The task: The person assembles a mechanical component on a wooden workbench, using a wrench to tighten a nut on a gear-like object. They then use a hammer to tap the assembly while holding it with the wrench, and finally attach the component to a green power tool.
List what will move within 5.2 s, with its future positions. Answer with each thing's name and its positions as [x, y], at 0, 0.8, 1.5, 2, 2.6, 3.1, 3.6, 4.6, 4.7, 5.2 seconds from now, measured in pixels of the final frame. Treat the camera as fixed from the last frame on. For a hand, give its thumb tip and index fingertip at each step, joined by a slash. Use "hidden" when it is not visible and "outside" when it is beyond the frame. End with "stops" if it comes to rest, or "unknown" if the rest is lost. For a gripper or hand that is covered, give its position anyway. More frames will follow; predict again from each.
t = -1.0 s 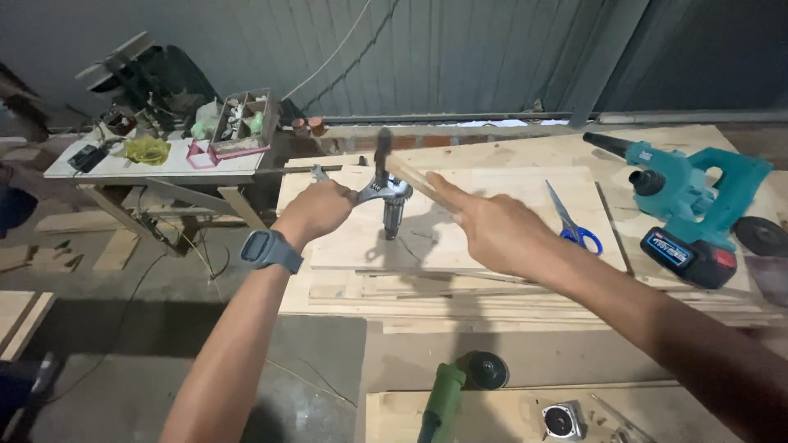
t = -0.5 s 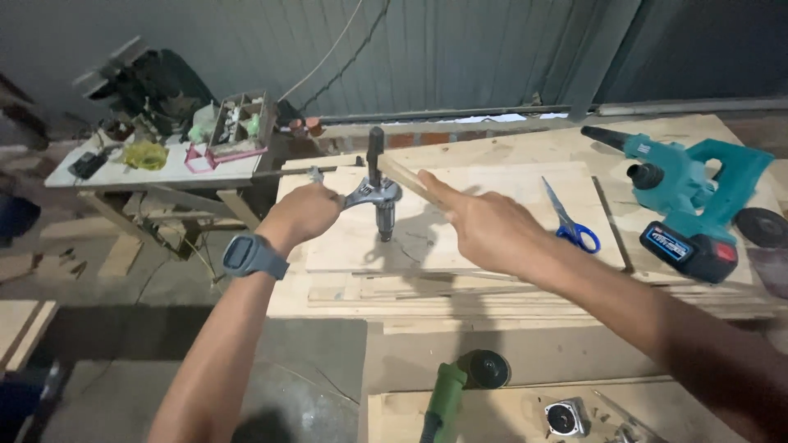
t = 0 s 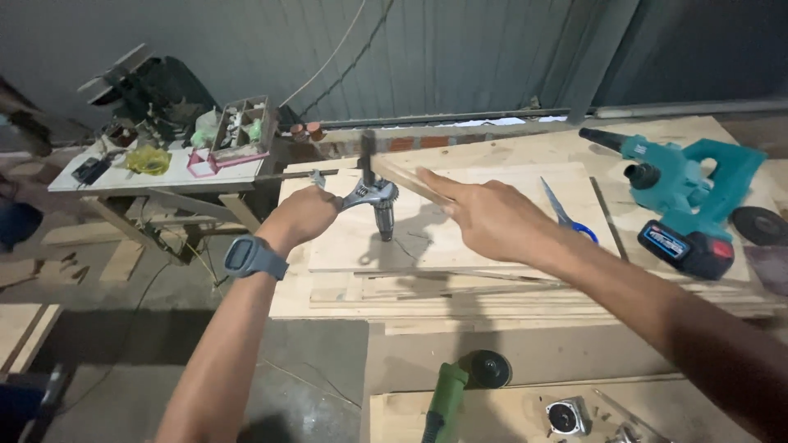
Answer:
wooden-handled hammer: [412, 183] [484, 232] [491, 241] stops
large silver adjustable wrench: [342, 203] [347, 200] [345, 224] [354, 228] [347, 233] stops
metal shaft with gear: [383, 214] [387, 213] [398, 232] [414, 259] [397, 312] [393, 336] [391, 356] [407, 371] [404, 362] [394, 375]
left hand: [330, 210]/[328, 217] [331, 198]/[341, 204] [343, 232]/[345, 226] [350, 223]/[357, 223] [410, 339]/[415, 288] [414, 323]/[415, 316] [406, 347]/[425, 312] [389, 326]/[385, 332] [386, 319]/[384, 326] [393, 371]/[410, 337]
right hand: [468, 197]/[442, 158] [468, 243]/[473, 221] [393, 227]/[391, 223] [405, 280]/[411, 267] [391, 325]/[398, 307] [394, 344]/[391, 314] [405, 362]/[386, 347] [429, 357]/[396, 366] [419, 360]/[386, 360] [408, 374]/[388, 372]

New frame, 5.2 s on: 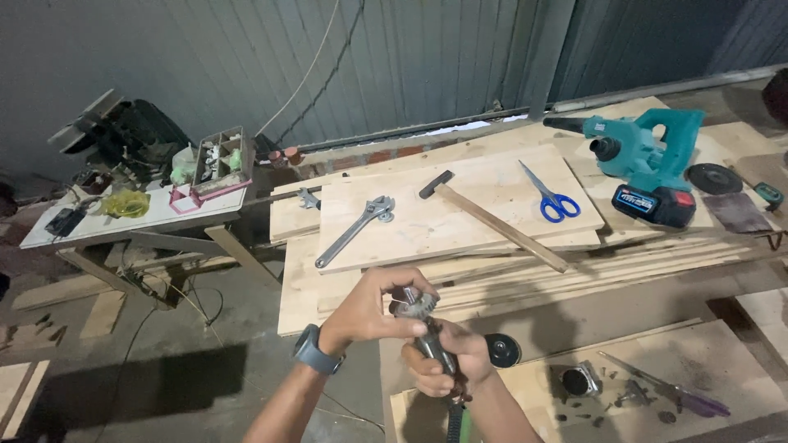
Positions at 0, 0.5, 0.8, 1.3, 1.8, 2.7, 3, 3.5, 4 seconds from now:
metal shaft with gear: [427, 337] [432, 338] [437, 341] [422, 330] [426, 371] [641, 417] outside outside [768, 434]
small metal tool part: [635, 393] [635, 393] [635, 393] [635, 393] [635, 393] [635, 393] [635, 393] [635, 393] [666, 392]
left hand: [429, 327]/[436, 300] [428, 343]/[453, 308] [419, 313]/[434, 307] [395, 313]/[391, 322] [416, 333]/[418, 335] [422, 353]/[420, 353] [421, 342]/[417, 337] [645, 437]/[654, 407] [684, 396]/[683, 383]
right hand: [439, 336]/[419, 339] [412, 369]/[411, 357] [421, 370]/[417, 355] [402, 346]/[413, 343] [444, 387]/[424, 384] [653, 427]/[638, 405] outside outside outside/[760, 425]

